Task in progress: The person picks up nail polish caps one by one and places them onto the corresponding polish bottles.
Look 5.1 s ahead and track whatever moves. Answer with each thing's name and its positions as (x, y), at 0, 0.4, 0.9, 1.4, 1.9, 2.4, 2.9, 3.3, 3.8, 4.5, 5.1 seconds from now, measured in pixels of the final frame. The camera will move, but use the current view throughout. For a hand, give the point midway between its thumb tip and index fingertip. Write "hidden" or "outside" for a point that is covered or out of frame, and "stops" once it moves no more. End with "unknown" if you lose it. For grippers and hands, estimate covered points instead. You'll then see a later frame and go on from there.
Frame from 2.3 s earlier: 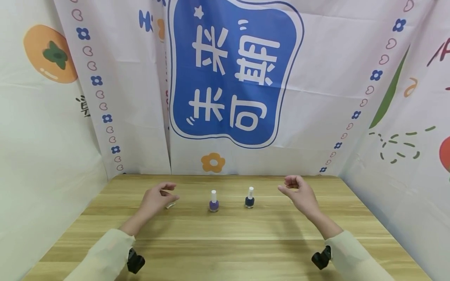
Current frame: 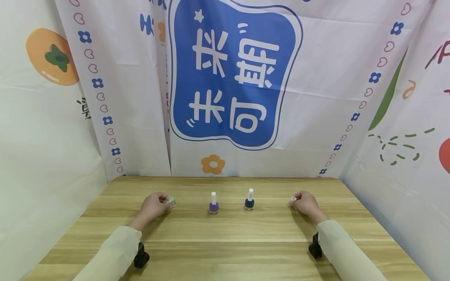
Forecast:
clear glass nail polish bottle: (170, 203) (170, 203) (170, 203) (170, 199) (174, 198) (182, 197) (192, 200) (202, 205) (218, 211) (229, 220) (235, 222)
white nail polish brush cap: (293, 200) (293, 200) (293, 199) (293, 197) (293, 197) (290, 195) (283, 195) (277, 196) (271, 200) (262, 206) (256, 211)
left hand: (164, 203) (163, 203) (162, 202) (163, 198) (168, 197) (176, 198) (187, 200) (197, 205) (213, 211) (223, 219) (230, 222)
right hand: (286, 201) (286, 202) (286, 202) (286, 200) (285, 200) (283, 198) (275, 197) (269, 198) (263, 202) (252, 208) (245, 213)

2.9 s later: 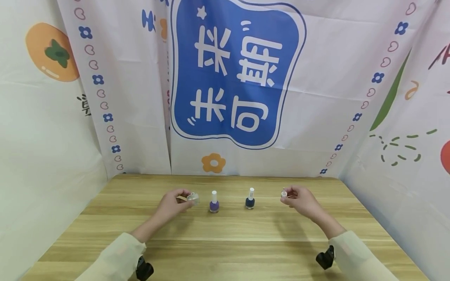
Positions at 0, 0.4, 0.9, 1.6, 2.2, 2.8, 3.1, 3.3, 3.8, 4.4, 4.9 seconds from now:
clear glass nail polish bottle: (193, 199) (203, 204) (219, 210) (229, 219) (236, 221) (237, 223) (238, 224) stops
white nail polish brush cap: (284, 194) (279, 196) (273, 199) (264, 206) (257, 211) (254, 213) (253, 214) (252, 214) (250, 214) (245, 214) (243, 215)
left hand: (187, 199) (198, 204) (213, 210) (224, 218) (231, 221) (232, 222) stops
right hand: (276, 197) (270, 198) (265, 201) (253, 208) (246, 213) (244, 216) (243, 217) (243, 217) (240, 218) (236, 218) (233, 219)

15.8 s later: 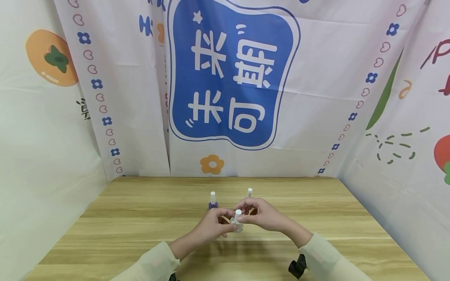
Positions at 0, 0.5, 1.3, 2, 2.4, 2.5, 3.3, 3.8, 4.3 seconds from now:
clear glass nail polish bottle: (237, 226) (238, 226) (237, 226) (238, 224) (241, 219) (241, 218) (246, 219) (247, 220) hidden
white nail polish brush cap: (238, 214) (239, 215) (238, 214) (239, 212) (242, 208) (242, 207) (247, 209) (249, 211) hidden
left hand: (232, 222) (232, 223) (232, 223) (234, 220) (235, 216) (236, 215) (240, 218) (242, 219) unknown
right hand: (229, 215) (229, 216) (230, 217) (232, 214) (234, 210) (235, 209) (239, 211) (241, 213) unknown

